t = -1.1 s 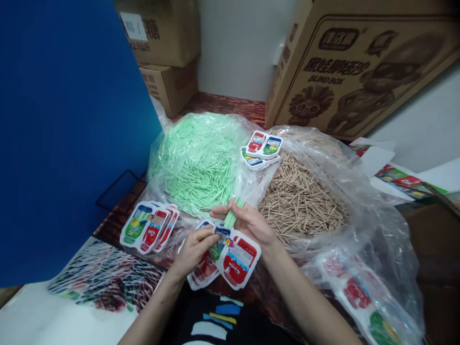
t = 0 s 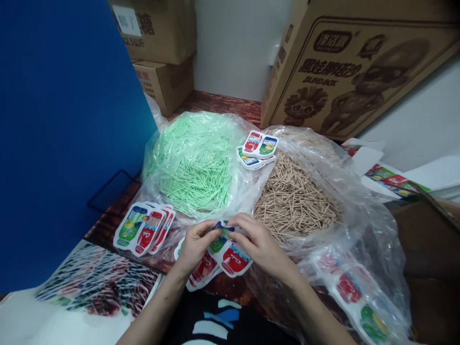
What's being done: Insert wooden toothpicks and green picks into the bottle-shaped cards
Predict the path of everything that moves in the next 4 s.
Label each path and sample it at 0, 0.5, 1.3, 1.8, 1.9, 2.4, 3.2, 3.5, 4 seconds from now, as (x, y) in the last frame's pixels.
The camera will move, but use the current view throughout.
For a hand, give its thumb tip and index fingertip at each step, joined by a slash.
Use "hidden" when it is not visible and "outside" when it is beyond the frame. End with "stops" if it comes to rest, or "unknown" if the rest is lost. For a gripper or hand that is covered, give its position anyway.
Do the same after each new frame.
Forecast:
green and red bottle-shaped card: (229, 250) (233, 238) (237, 245) (241, 244) (242, 244) (233, 242) (228, 241) stops
bunch of wooden toothpicks: hidden hidden hidden hidden hidden hidden hidden (288, 209) (312, 204)
left hand: (221, 232)/(223, 227) (228, 237)/(226, 243) (229, 241)/(228, 237) (243, 244)/(243, 237) (247, 249)/(245, 238) (240, 239)/(238, 239) (238, 240)/(232, 240) stops
right hand: (231, 233)/(225, 230) (248, 231)/(246, 232) (248, 233)/(258, 249) (253, 234)/(260, 248) (252, 235)/(260, 248) (276, 228)/(272, 233) (284, 218)/(275, 217) (286, 211)/(281, 213) (312, 196)/(308, 201)

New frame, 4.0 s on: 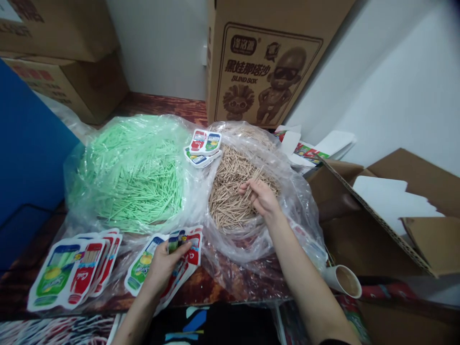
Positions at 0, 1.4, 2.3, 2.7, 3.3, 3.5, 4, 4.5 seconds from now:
green and red bottle-shaped card: (185, 247) (171, 245) (169, 248) (170, 246) (174, 245) (176, 243) (186, 241) (191, 242)
bunch of wooden toothpicks: (251, 187) (222, 237) (213, 243) (214, 229) (214, 227) (215, 227) (218, 221) (218, 221)
left hand: (194, 243)/(191, 242) (180, 240)/(177, 237) (177, 238)/(174, 236) (178, 238)/(176, 235) (181, 239)/(179, 237) (184, 239)/(182, 236) (194, 239)/(193, 235) (197, 239)/(195, 239)
right hand: (249, 180)/(249, 185) (217, 232)/(216, 231) (206, 242)/(200, 246) (208, 229)/(201, 233) (208, 227)/(201, 230) (209, 226)/(201, 229) (212, 220)/(205, 224) (212, 221)/(207, 225)

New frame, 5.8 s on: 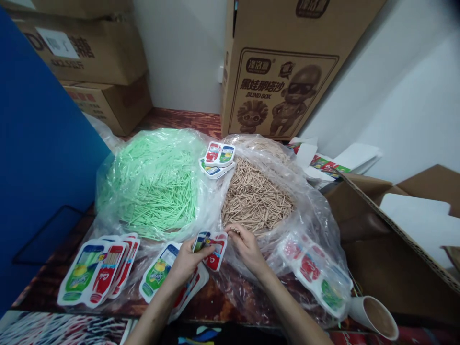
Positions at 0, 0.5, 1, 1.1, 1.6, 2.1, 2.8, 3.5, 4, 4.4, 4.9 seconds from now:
green and red bottle-shaped card: (210, 249) (210, 252) (212, 252) (209, 250) (199, 239) (152, 256) (86, 272) (81, 278) stops
bunch of wooden toothpicks: (235, 233) (236, 227) (231, 216) (228, 221) (205, 229) hidden hidden hidden hidden hidden hidden
left hand: (216, 248)/(214, 247) (215, 251)/(213, 249) (216, 251)/(213, 250) (215, 250)/(212, 248) (203, 238)/(201, 234) (148, 259)/(146, 253) (79, 264)/(63, 257) (168, 257)/(167, 254) (163, 253)/(165, 258) (160, 253)/(163, 255) (155, 253)/(160, 256)
right hand: (229, 232)/(225, 235) (233, 224)/(227, 224) (232, 208)/(230, 210) (227, 212)/(226, 214) (211, 231)/(208, 226) (203, 239)/(200, 238) (195, 247)/(194, 252) (174, 216)/(176, 216) (172, 218)/(173, 219) (175, 200)/(176, 204) (175, 203)/(178, 203)

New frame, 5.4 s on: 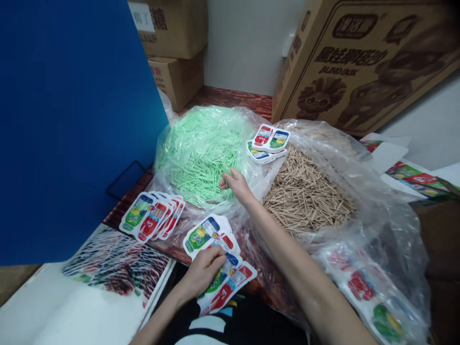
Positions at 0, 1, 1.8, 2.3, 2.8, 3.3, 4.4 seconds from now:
green and red bottle-shaped card: (225, 281) (207, 259) (213, 237) (204, 245) (214, 246) (222, 251) (243, 241)
bunch of green picks: (226, 179) (249, 237) (249, 237) (253, 234) (250, 227) (250, 223) (265, 196)
left hand: (225, 256)/(223, 267) (208, 235)/(204, 240) (204, 219)/(199, 218) (205, 222)/(203, 220) (211, 224)/(211, 224) (217, 228)/(218, 230) (236, 218)/(237, 224)
right hand: (222, 176)/(227, 179) (244, 237)/(240, 238) (244, 237)/(239, 238) (248, 233)/(240, 233) (245, 227)/(238, 227) (245, 222)/(238, 223) (262, 194)/(260, 194)

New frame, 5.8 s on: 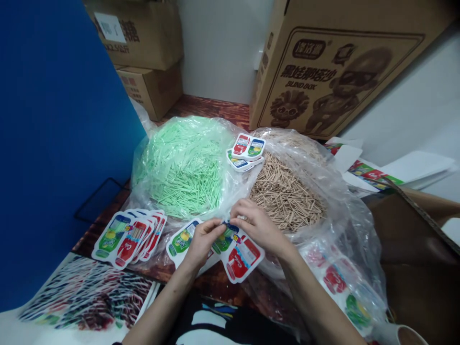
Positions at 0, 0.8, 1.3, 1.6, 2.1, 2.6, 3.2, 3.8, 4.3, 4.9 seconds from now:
green and red bottle-shaped card: (236, 250) (235, 247) (235, 252) (232, 245) (218, 240) (217, 242) (200, 240) (195, 252) (197, 249) (200, 250)
bunch of wooden toothpicks: hidden hidden hidden hidden hidden (279, 210) (243, 249) (242, 257) (243, 257) (240, 253)
left hand: (227, 228)/(228, 226) (233, 248)/(232, 246) (240, 250)/(238, 248) (237, 242)/(232, 248) (228, 239)/(225, 240) (227, 241)/(224, 240) (208, 238)/(205, 230) (204, 249)/(202, 240) (207, 247)/(204, 238) (207, 246)/(205, 239)
right hand: (230, 218)/(232, 226) (241, 235)/(237, 231) (241, 235)/(249, 250) (265, 225)/(261, 228) (265, 221)/(262, 222) (276, 204)/(274, 204) (240, 250)/(236, 243) (238, 255)/(232, 256) (236, 255)/(229, 255) (233, 252)/(226, 253)

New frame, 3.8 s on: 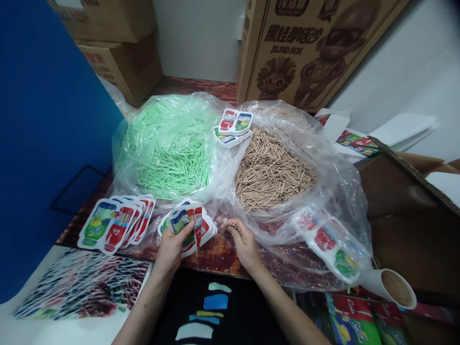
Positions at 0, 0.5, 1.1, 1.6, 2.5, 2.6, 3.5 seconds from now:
green and red bottle-shaped card: (185, 227) (187, 224) (190, 224) (200, 228) (208, 230) (208, 231) (211, 233)
bunch of wooden toothpicks: (234, 227) (235, 227) (232, 223) (230, 221) (229, 201) (231, 201) hidden
left hand: (194, 223)/(192, 216) (196, 220)/(194, 214) (197, 219)/(196, 214) (204, 227)/(204, 229) (212, 225)/(210, 230) (212, 225)/(210, 231) (214, 231)/(212, 234)
right hand: (230, 226)/(224, 228) (228, 226)/(221, 227) (225, 223)/(217, 225) (225, 221)/(218, 223) (226, 197)/(226, 198) (236, 189)/(236, 191) (262, 190)/(260, 197)

